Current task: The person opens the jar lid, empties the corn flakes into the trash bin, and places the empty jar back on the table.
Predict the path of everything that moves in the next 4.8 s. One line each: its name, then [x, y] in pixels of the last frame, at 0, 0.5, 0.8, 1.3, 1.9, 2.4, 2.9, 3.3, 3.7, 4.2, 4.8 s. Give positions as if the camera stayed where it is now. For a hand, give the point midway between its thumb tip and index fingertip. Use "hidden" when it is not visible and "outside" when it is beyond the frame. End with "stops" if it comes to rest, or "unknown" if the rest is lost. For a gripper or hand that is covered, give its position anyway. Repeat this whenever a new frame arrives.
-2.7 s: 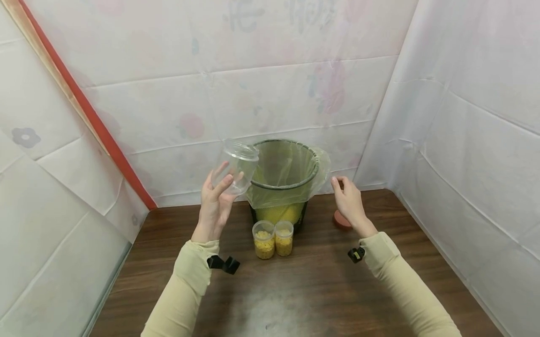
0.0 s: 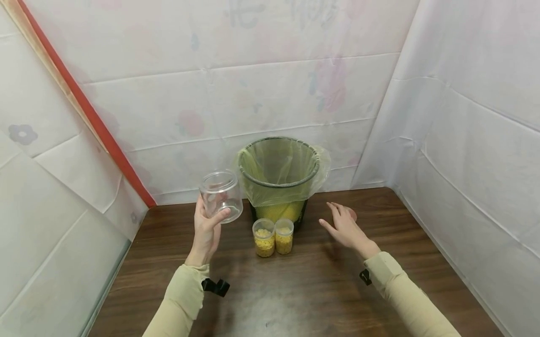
empty clear plastic jar: [222, 197] [223, 205] [224, 210] [222, 217] [219, 223] [216, 226] [208, 224] [205, 222] [202, 222] [198, 219] [196, 217]
left hand: [213, 198] [216, 207] [217, 211] [216, 219] [213, 225] [210, 228] [202, 227] [198, 224] [195, 224] [191, 221] [188, 219]
right hand: [317, 212] [316, 217] [315, 221] [317, 224] [321, 228] [324, 231] [327, 233] [331, 234] [335, 234] [339, 233] [341, 232]

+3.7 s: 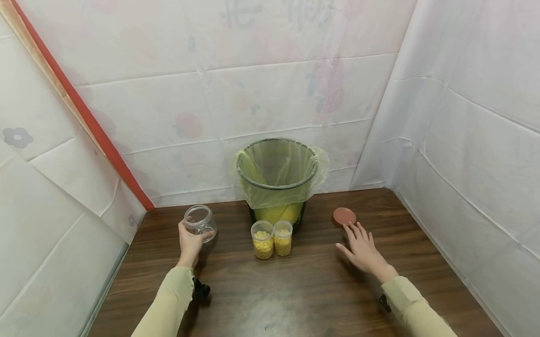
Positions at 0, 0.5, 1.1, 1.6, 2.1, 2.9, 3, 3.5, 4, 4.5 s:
left hand: [193, 226] [189, 224] [186, 221] [185, 221] [183, 222] [182, 223] [182, 223] [178, 219] [181, 215] [194, 215]

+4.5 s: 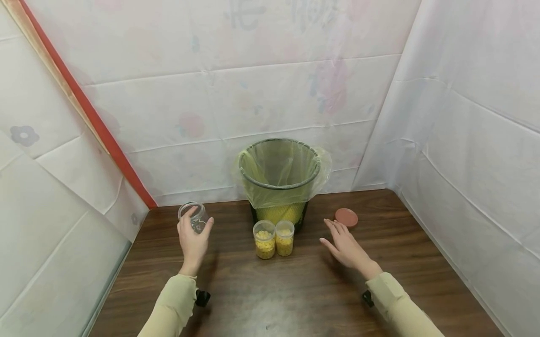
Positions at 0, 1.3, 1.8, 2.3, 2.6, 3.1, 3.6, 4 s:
left hand: [196, 214] [223, 224] [227, 227] [231, 228] [234, 228] [246, 230] [264, 238] [275, 241]
right hand: [316, 231] [279, 232] [277, 232] [278, 231] [281, 229] [285, 228] [291, 224] [293, 223]

